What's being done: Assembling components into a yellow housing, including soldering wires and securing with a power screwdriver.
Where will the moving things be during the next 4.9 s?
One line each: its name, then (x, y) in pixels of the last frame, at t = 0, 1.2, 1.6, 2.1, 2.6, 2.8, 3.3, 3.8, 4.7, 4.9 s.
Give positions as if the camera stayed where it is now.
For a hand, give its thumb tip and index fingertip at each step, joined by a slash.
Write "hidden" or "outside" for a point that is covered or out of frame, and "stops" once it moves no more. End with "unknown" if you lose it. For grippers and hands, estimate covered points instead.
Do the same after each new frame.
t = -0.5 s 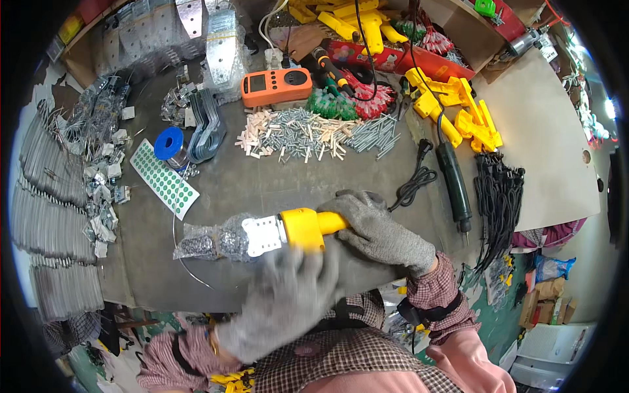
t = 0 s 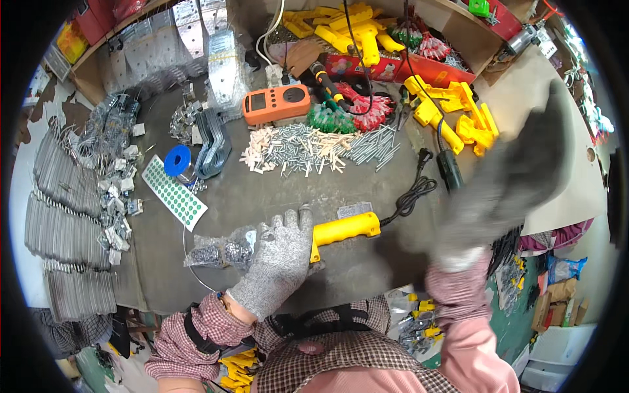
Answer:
yellow-handled heating tool with metal plate: (313, 238) (300, 237) (298, 238) (298, 240) (298, 240) (298, 240) (298, 240) (301, 245) (296, 242) (297, 241)
left hand: (317, 265)/(302, 213) (277, 159)/(278, 148) (284, 263)/(292, 252) (288, 188)/(292, 166) (284, 148)/(286, 141) (288, 152)/(294, 140) (335, 186)/(338, 177) (364, 216)/(369, 206) (329, 183)/(333, 178) (291, 222)/(296, 218)
right hand: (345, 199)/(340, 170) (308, 149)/(308, 145) (319, 257)/(320, 247) (307, 170)/(301, 159) (321, 140)/(322, 131) (378, 189)/(379, 176) (389, 230)/(386, 205) (374, 235)/(378, 210) (357, 242)/(360, 212) (359, 241)/(361, 212)

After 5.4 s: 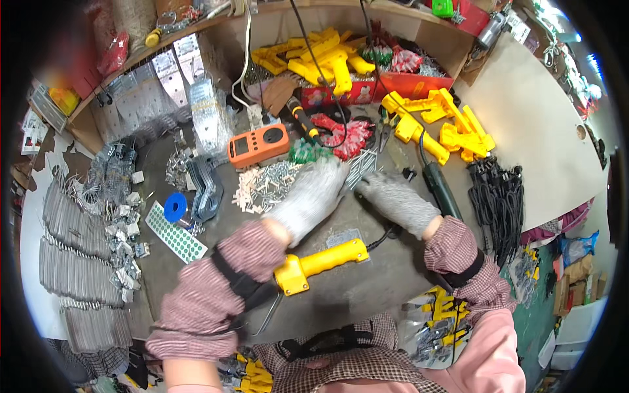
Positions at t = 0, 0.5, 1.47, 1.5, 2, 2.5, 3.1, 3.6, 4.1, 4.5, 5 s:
yellow-handled heating tool with metal plate: (293, 274) (293, 274) (288, 283) (288, 279) (296, 272) (270, 272) (274, 267) (269, 274) (272, 267) (270, 271) (266, 281)
dark green power screwdriver: (442, 195) (442, 195) (442, 195) (442, 195) (452, 189) (411, 201) (435, 240) (411, 244) (411, 210) (401, 220) (310, 302)
left hand: (334, 191)/(332, 181) (323, 175)/(326, 155) (304, 267)/(315, 248) (301, 269)/(309, 249) (307, 275)/(308, 251) (344, 266)/(345, 235) (337, 269)/(346, 235) (342, 269)/(344, 236) (342, 268)/(338, 239) (340, 270)/(331, 251) (273, 286)/(269, 266)
right hand: (368, 197)/(361, 191) (365, 195)/(360, 184) (309, 292)/(296, 281) (309, 293)/(296, 282) (446, 202)/(455, 181) (441, 211)/(390, 173) (426, 280)/(379, 247) (421, 277)/(372, 228) (411, 230)/(378, 205) (396, 217)/(368, 216) (337, 355)/(283, 288)

